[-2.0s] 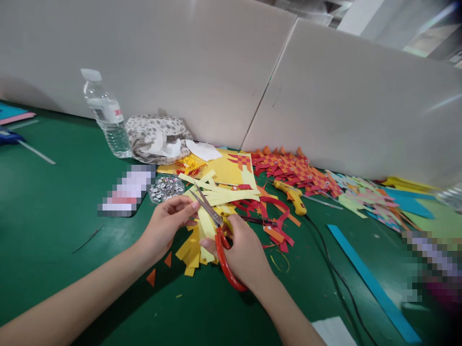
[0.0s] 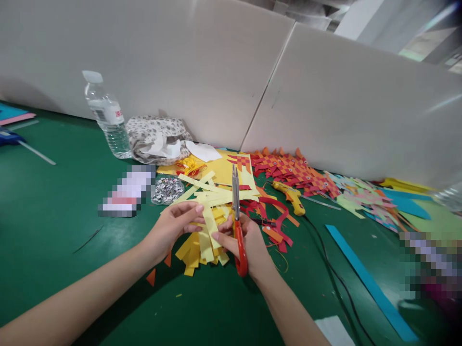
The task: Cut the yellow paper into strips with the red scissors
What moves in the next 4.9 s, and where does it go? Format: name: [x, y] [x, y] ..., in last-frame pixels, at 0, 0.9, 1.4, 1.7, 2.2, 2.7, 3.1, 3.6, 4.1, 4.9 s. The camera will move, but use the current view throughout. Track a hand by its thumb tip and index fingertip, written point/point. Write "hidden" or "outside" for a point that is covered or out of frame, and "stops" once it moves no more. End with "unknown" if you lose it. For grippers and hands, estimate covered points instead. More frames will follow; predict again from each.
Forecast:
red-handled scissors: [238, 221] [223, 228] [223, 228] [223, 227] [222, 226] stops
left hand: [204, 209]/[203, 211] [200, 206]/[195, 207] [200, 206]/[195, 206] [199, 207]/[195, 207] [199, 207]/[194, 207] [200, 210]/[196, 209] [201, 211]/[197, 211] [201, 211]/[198, 211] [196, 202]/[194, 197] [198, 204]/[194, 204]
right hand: [212, 235]/[228, 227] [213, 237]/[231, 231] [212, 238]/[234, 236] [213, 238]/[235, 237] [213, 236]/[238, 238] [216, 237]/[233, 231] [218, 236]/[232, 233] [216, 235]/[228, 232] [219, 232]/[232, 233] [222, 231]/[233, 236]

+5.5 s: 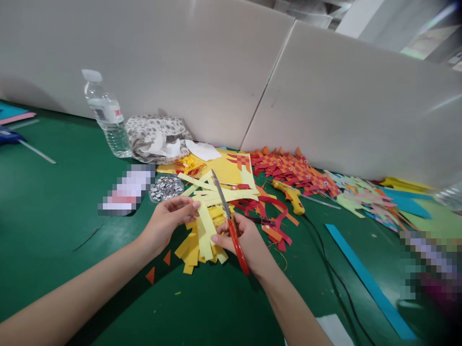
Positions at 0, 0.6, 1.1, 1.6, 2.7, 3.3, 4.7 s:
red-handled scissors: [230, 220] [232, 216] [223, 224] [222, 225] [233, 219] [223, 226] [221, 224]
pale yellow paper strip: [206, 221] [204, 213] [198, 207] [199, 209] [201, 211] [178, 188] [176, 189]
left hand: [199, 205]/[196, 206] [209, 218]/[203, 220] [199, 206]/[195, 209] [199, 207]/[194, 210] [201, 209]/[197, 212] [194, 199]/[190, 201] [194, 198]/[189, 201]
right hand: [211, 239]/[224, 230] [215, 230]/[230, 226] [218, 234]/[232, 228] [214, 235]/[234, 234] [220, 223]/[240, 232] [214, 233]/[230, 232] [212, 232]/[234, 236]

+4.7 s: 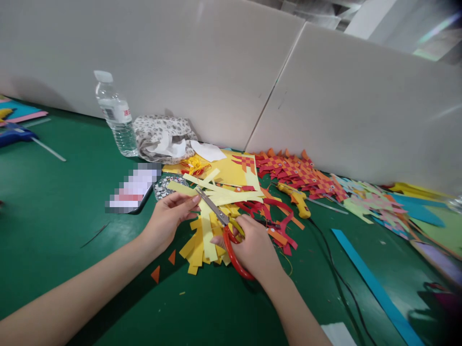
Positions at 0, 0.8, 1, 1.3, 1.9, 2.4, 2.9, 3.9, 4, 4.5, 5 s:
red-handled scissors: [227, 226] [241, 218] [239, 218] [241, 218] [247, 214] [251, 210] [252, 210] [250, 225] [251, 227] [249, 220] [250, 214]
pale yellow paper strip: [183, 189] [214, 222] [213, 221] [211, 218] [214, 208] [200, 211] [195, 211] [217, 235] [217, 235] [212, 215] [215, 220]
left hand: [200, 199]/[195, 202] [218, 227]/[210, 224] [215, 221]/[209, 222] [211, 216]/[205, 216] [217, 232]/[212, 221] [196, 206]/[192, 205] [193, 208]/[196, 203] [210, 227]/[223, 221] [209, 225]/[221, 219] [201, 201]/[197, 201] [219, 229]/[213, 211]
right hand: [217, 234]/[239, 238] [218, 238]/[234, 228] [218, 239]/[233, 229] [218, 235]/[233, 229] [223, 230]/[236, 225] [235, 221]/[242, 219] [240, 221]/[243, 218] [222, 244]/[238, 233] [221, 251]/[238, 236] [222, 235]/[239, 225] [222, 231]/[237, 224]

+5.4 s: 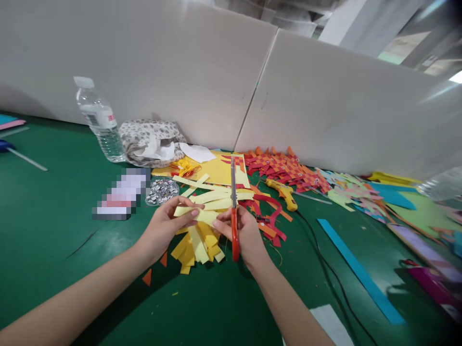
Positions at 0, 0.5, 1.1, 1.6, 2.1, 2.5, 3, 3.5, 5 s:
red-handled scissors: [235, 209] [239, 207] [242, 205] [259, 201] [261, 201] [240, 207] [245, 206] [256, 202] [227, 217]
pale yellow paper strip: [197, 215] [203, 217] [206, 216] [216, 210] [218, 216] [203, 242] [208, 235] [219, 222] [201, 229]
left hand: [199, 212]/[193, 210] [203, 218]/[190, 217] [204, 215]/[191, 216] [202, 212]/[193, 211] [207, 221]/[206, 215] [212, 236]/[206, 242] [214, 238]/[210, 241] [216, 244]/[212, 238] [200, 212]/[194, 212]
right hand: [212, 225]/[224, 217] [215, 224]/[230, 215] [219, 218]/[233, 212] [236, 207]/[250, 207] [236, 206]/[251, 206] [218, 219]/[231, 214] [222, 216]/[236, 212] [231, 210]/[244, 209] [216, 225]/[229, 221]

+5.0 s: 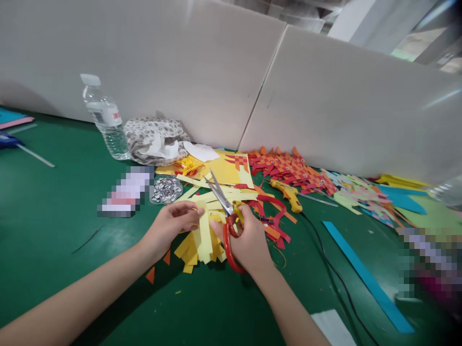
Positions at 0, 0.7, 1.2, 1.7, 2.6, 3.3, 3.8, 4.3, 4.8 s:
red-handled scissors: [231, 217] [221, 220] [221, 220] [226, 216] [219, 222] stops
pale yellow paper strip: [204, 229] [202, 219] [203, 220] [203, 219] [202, 222] [202, 223] [201, 223] [202, 227] [203, 231]
left hand: [204, 212]/[198, 211] [197, 205]/[193, 205] [201, 210]/[197, 210] [195, 204]/[190, 203] [197, 205]/[193, 206] [197, 206]/[193, 205] [198, 205]/[193, 207] [198, 206]/[193, 206] [199, 209]/[195, 210]
right hand: [219, 225]/[233, 221] [220, 228]/[228, 220] [221, 228]/[229, 222] [219, 223]/[230, 223] [219, 229]/[224, 226] [218, 230]/[223, 229] stops

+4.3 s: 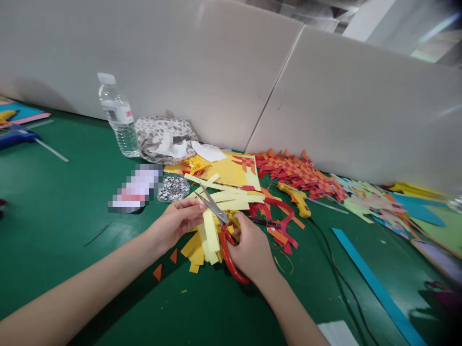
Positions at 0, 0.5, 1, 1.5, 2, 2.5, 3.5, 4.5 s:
red-handled scissors: [226, 225] [226, 226] [226, 227] [225, 225] [242, 219] [239, 219] [250, 213] [267, 209]
pale yellow paper strip: [210, 228] [211, 232] [211, 232] [210, 232] [212, 230] [211, 226] [220, 217] [233, 223]
left hand: [206, 207]/[201, 207] [208, 210]/[203, 210] [208, 210]/[203, 211] [209, 209]/[203, 210] [210, 218]/[203, 212] [208, 210]/[201, 208] [219, 230]/[214, 216] [223, 247]/[218, 236]
right hand: [226, 232]/[231, 229] [225, 232]/[233, 233] [225, 232]/[235, 237] [224, 233]/[236, 238] [218, 233]/[233, 227] [213, 243]/[231, 231] [220, 232]/[240, 224] [234, 218]/[253, 217]

